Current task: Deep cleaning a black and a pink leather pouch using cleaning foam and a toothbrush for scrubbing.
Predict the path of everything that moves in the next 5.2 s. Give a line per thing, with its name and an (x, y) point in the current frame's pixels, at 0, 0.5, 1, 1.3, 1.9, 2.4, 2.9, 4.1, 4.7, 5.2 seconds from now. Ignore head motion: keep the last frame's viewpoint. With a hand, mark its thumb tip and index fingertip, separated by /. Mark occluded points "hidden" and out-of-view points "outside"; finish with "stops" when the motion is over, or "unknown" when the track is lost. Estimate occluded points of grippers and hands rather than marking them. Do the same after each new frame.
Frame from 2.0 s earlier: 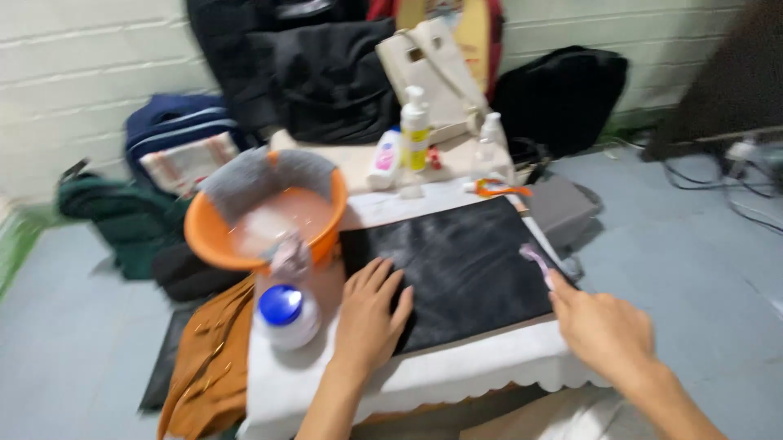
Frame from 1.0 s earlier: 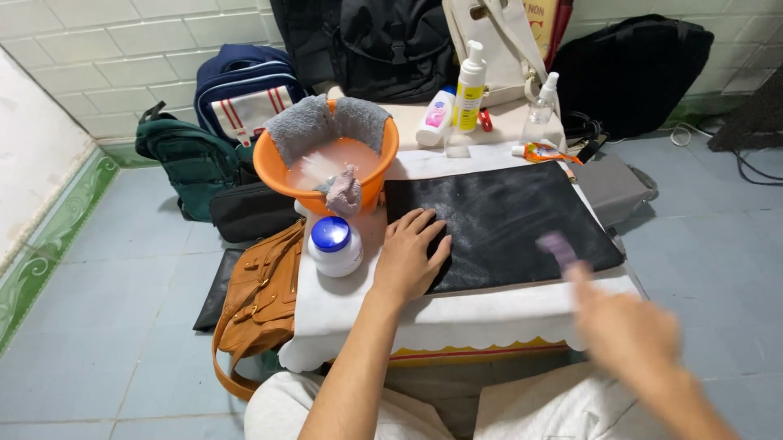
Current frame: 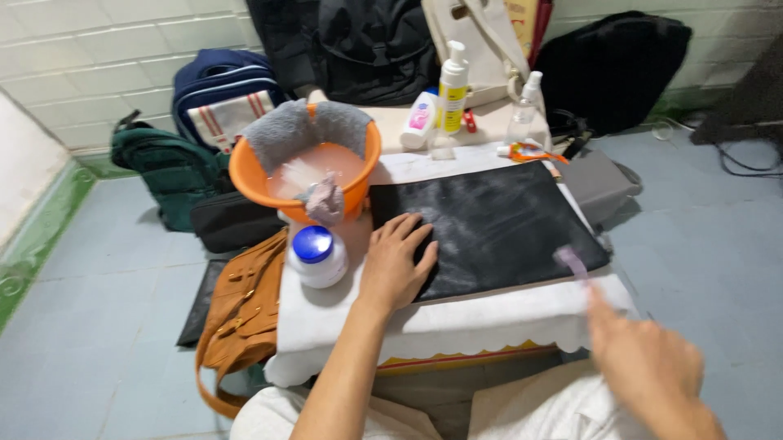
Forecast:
purple toothbrush: (581, 274) (587, 282) (515, 297) (533, 293) (554, 275) (583, 265) (527, 284) (564, 227) (589, 239) (592, 247)
right hand: (593, 321)/(598, 292) (579, 331)/(586, 300) (537, 339)/(542, 301) (544, 343)/(555, 304) (565, 319)/(565, 292) (580, 310)/(589, 307) (649, 253)/(646, 236) (586, 258)/(586, 243) (607, 267)/(603, 248) (613, 281)/(602, 265)

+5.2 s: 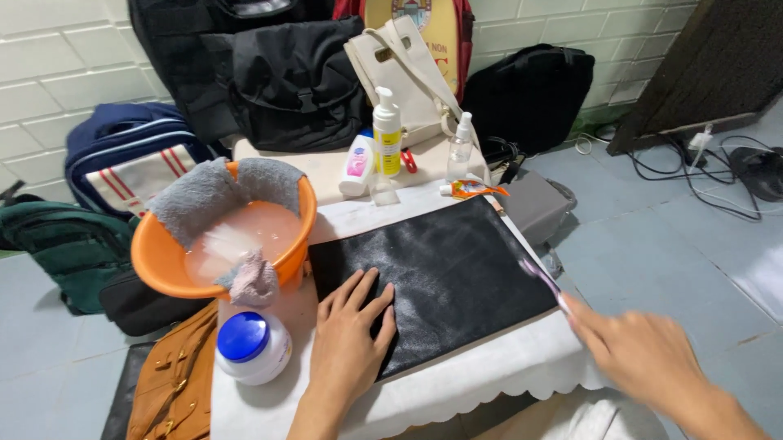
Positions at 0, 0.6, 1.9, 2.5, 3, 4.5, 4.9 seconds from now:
black and pink leather pouch: (431, 281) (431, 281) (431, 281) (432, 284) (482, 198) (459, 307) (459, 307)
purple toothbrush: (549, 284) (510, 268) (432, 380) (541, 251) outside (376, 377) (416, 306)
left hand: (391, 316)/(391, 292) (390, 315)/(390, 291) (391, 319)/(392, 296) (394, 350)/(371, 318) (445, 358)/(437, 312) outside/(389, 419) (372, 394)/(351, 365)
right hand: (576, 319)/(563, 301) (533, 303)/(531, 279) (471, 406)/(471, 417) (530, 281)/(545, 284) (558, 121)/(556, 126) (387, 397)/(378, 359) (436, 324)/(419, 302)

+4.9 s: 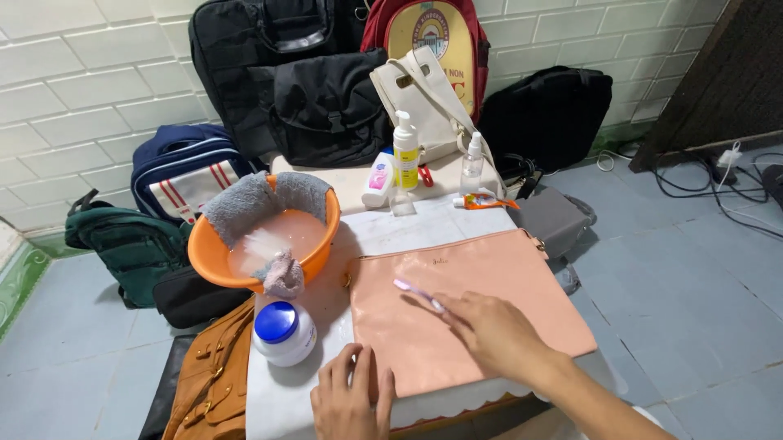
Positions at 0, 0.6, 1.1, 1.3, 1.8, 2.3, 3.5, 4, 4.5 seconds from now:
purple toothbrush: (431, 301) (386, 279) (379, 304) (363, 275) (365, 276) (369, 267) (402, 319) (410, 368) (565, 234)
left hand: (389, 380)/(372, 353) (391, 384)/(365, 352) (408, 394)/(365, 354) (407, 394)/(366, 354) (408, 393)/(368, 354) (408, 394)/(370, 356) (401, 392)/(369, 357) (366, 335)/(361, 316) (377, 316)/(357, 328)
right hand: (448, 317)/(433, 298) (416, 305)/(392, 271) (413, 341)/(386, 291) (386, 299)/(365, 265) (396, 310)/(368, 265) (396, 294)/(372, 254) (440, 349)/(405, 308) (462, 409)/(426, 364) (552, 259)/(578, 262)

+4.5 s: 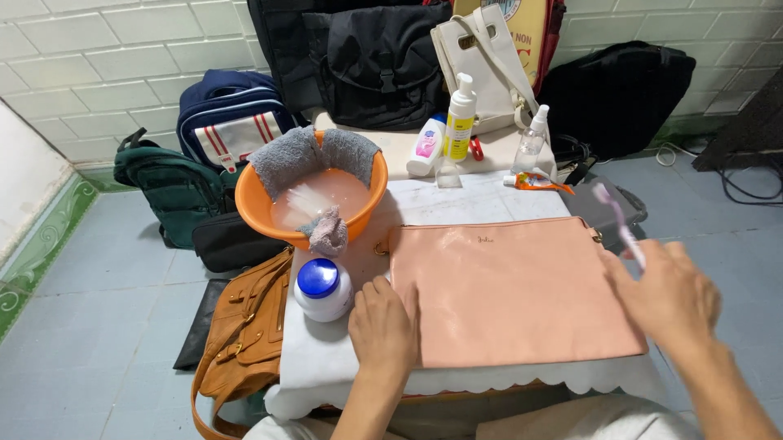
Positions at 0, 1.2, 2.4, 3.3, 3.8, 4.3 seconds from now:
black and pink leather pouch: (511, 293) (505, 271) stops
purple toothbrush: (625, 230) (487, 245) (439, 273) (432, 272) (421, 284) (409, 269)
left hand: (411, 287)/(389, 297) (418, 280)/(414, 242) (421, 323)/(417, 283) (401, 300)/(390, 246) (394, 301)/(378, 245) (390, 300)/(376, 246)
right hand: (607, 255)/(633, 262) (504, 266)/(506, 255) (456, 298)/(453, 274) (449, 299)/(444, 284) (438, 317)/(441, 310) (427, 296)/(420, 282)

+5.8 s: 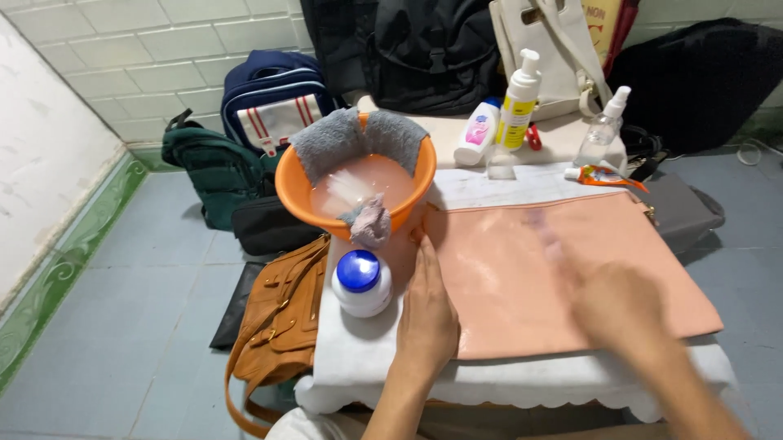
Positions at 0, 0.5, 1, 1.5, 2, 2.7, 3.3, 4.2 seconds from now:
purple toothbrush: (552, 247) (533, 250) (496, 258) (528, 276) (551, 252) (508, 228) (487, 232) (601, 234)
left hand: (433, 297)/(424, 240) (433, 293)/(424, 238) (442, 287)/(436, 240) (447, 284)/(439, 250) (454, 284)/(444, 252) (451, 285)/(442, 254) (453, 287)/(441, 250) (457, 285)/(448, 255)
right hand: (565, 273)/(564, 251) (549, 277)/(558, 276) (510, 288)/(499, 245) (546, 313)/(567, 328) (562, 280)/(573, 282) (514, 240)/(533, 282) (492, 246)/(511, 284) (604, 265)/(610, 250)

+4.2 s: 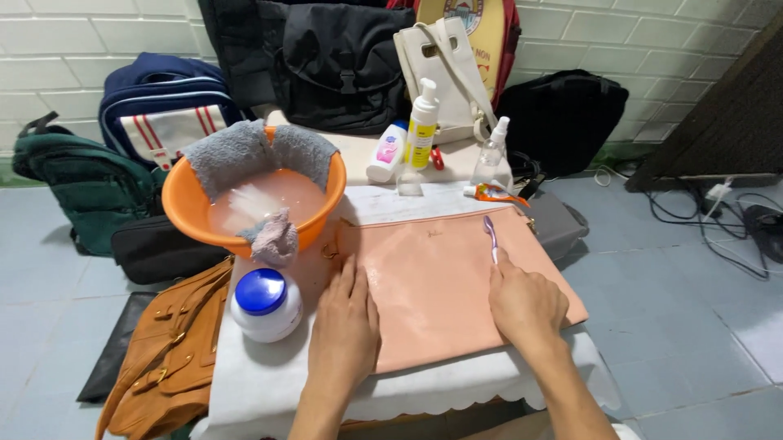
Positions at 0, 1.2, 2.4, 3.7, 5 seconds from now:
purple toothbrush: (493, 243) (418, 261) (421, 299) (392, 254) (356, 246)
left hand: (369, 300)/(360, 271) (365, 303)/(356, 271) (370, 307)/(361, 274) (350, 316)/(346, 271) (350, 313)/(336, 271)
right hand: (496, 270)/(502, 256) (432, 293)/(431, 268) (443, 333)/(431, 301) (405, 281)/(408, 258) (376, 282)/(373, 245)

